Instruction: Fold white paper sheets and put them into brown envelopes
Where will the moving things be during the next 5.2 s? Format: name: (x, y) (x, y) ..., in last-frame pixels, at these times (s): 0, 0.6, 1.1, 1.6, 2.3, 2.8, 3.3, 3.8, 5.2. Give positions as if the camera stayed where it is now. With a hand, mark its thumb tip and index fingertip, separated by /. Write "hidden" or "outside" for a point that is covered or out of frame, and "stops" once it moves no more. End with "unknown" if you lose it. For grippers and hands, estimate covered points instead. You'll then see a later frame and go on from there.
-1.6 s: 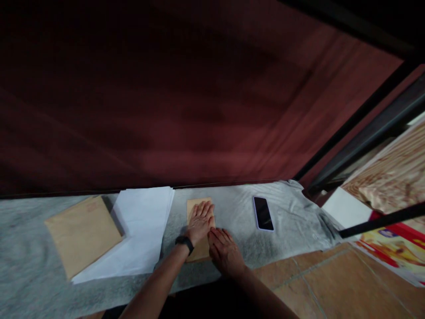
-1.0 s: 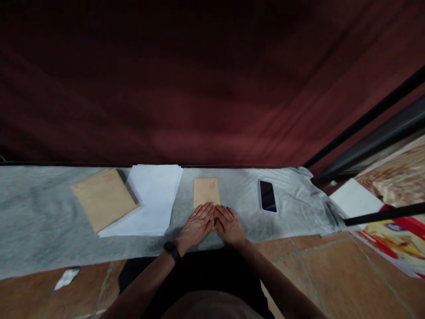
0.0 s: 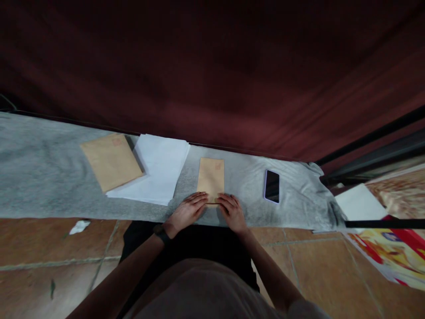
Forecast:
left hand: (205, 207)/(210, 202) (203, 206)/(210, 202) (219, 187)/(222, 178) (221, 184)/(225, 173) (216, 206)/(219, 197) (210, 210)/(215, 203) (209, 208)/(216, 203) (212, 208)/(216, 204) (204, 209)/(214, 205)
right hand: (220, 207)/(215, 201) (208, 219)/(203, 207) (215, 214)/(207, 204) (216, 214)/(208, 204) (222, 201)/(213, 197) (217, 182)/(216, 172) (220, 189)/(218, 178) (223, 205)/(218, 195) (218, 211)/(211, 201)

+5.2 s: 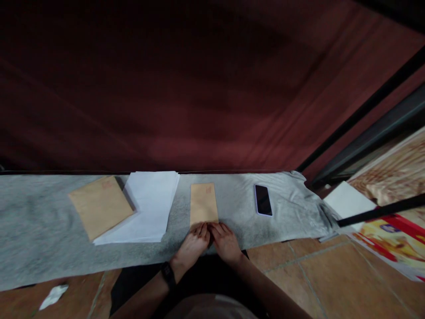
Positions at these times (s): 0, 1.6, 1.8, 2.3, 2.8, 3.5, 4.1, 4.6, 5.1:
left hand: (200, 238)/(210, 231) (202, 222)/(201, 211) (197, 223)/(199, 212) (216, 201)/(216, 191) (215, 197)/(217, 189) (215, 231)/(218, 216) (215, 247)/(220, 228) (216, 249)/(219, 229) (215, 251)/(216, 229)
right hand: (214, 237)/(206, 227) (218, 226)/(215, 233) (218, 233)/(214, 223) (212, 238)/(209, 224) (212, 238)/(208, 224) (222, 233)/(213, 223) (210, 202)/(209, 192) (214, 214)/(213, 202) (222, 244)/(218, 229)

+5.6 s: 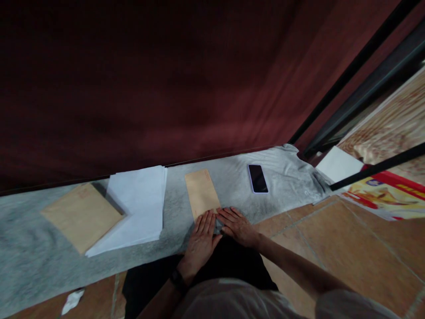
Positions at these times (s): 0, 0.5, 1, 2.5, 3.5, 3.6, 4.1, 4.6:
brown envelope: (203, 194) (203, 194) (201, 193) (202, 194) (202, 186) (206, 185) (206, 191) (209, 192)
left hand: (219, 235)/(216, 216) (221, 228)/(219, 211) (217, 202)/(215, 189) (218, 232)/(215, 214) (209, 208)/(212, 198) (203, 200)/(207, 196) (206, 213)/(210, 220) (217, 226)/(216, 208)
right hand: (223, 229)/(216, 217) (226, 228)/(218, 216) (226, 227)/(217, 217) (225, 218)/(219, 207) (220, 212)/(216, 205) (220, 210)/(216, 204) (217, 210)/(215, 207) (224, 210)/(222, 200)

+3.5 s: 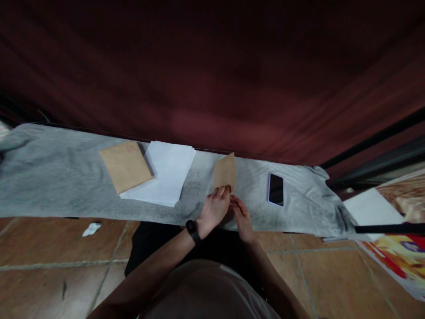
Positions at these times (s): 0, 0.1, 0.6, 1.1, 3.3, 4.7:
brown envelope: (224, 175) (230, 174) (226, 181) (227, 183) (254, 180) (254, 181)
left hand: (226, 196)/(231, 189) (223, 187)/(227, 185) (221, 200)/(221, 208) (225, 216)/(229, 200) (250, 198)/(246, 194) (256, 184)/(258, 176)

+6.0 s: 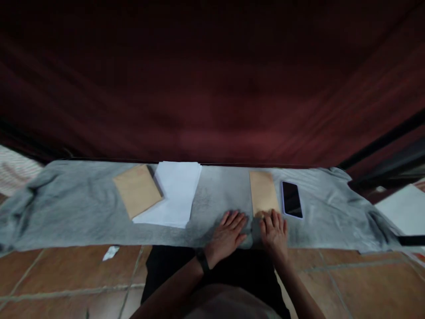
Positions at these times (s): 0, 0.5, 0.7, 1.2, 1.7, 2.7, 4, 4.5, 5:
white paper sheet: (176, 192) (175, 192) (176, 192) (204, 205) (223, 203) (228, 200) (225, 212) (226, 213) (226, 216)
left hand: (244, 236)/(246, 220) (190, 217)/(186, 208) (182, 216)/(184, 212) (226, 225)/(230, 216) (227, 226)/(225, 216) unknown
right hand: (264, 226)/(262, 214) (260, 224)/(263, 211) (260, 224)/(263, 211) (255, 219)/(255, 208) (242, 213)/(240, 210) (252, 213)/(252, 210) (248, 241)/(239, 223) (246, 249)/(238, 230) (245, 252)/(237, 230)

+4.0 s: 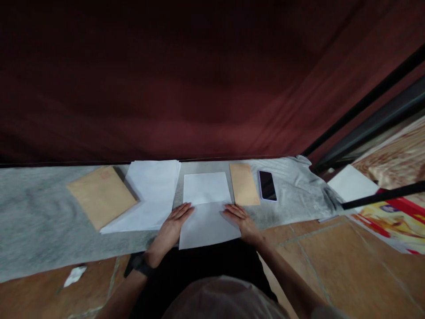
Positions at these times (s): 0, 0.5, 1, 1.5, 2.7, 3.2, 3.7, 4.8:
white paper sheet: (208, 206) (209, 207) (209, 210) (208, 208) (206, 193) stops
left hand: (184, 223)/(195, 211) (215, 216)/(220, 204) (202, 205)/(202, 194) (182, 237)/(198, 223) (187, 198)/(186, 200) (187, 191)/(184, 192) (188, 190)/(184, 191) (204, 193)/(201, 182)
right hand: (231, 229)/(222, 215) (231, 237)/(221, 222) (229, 240)/(221, 222) (234, 232)/(222, 222) (227, 194)/(229, 184) (225, 188)/(227, 180) (211, 190)/(213, 180) (213, 190)/(213, 181)

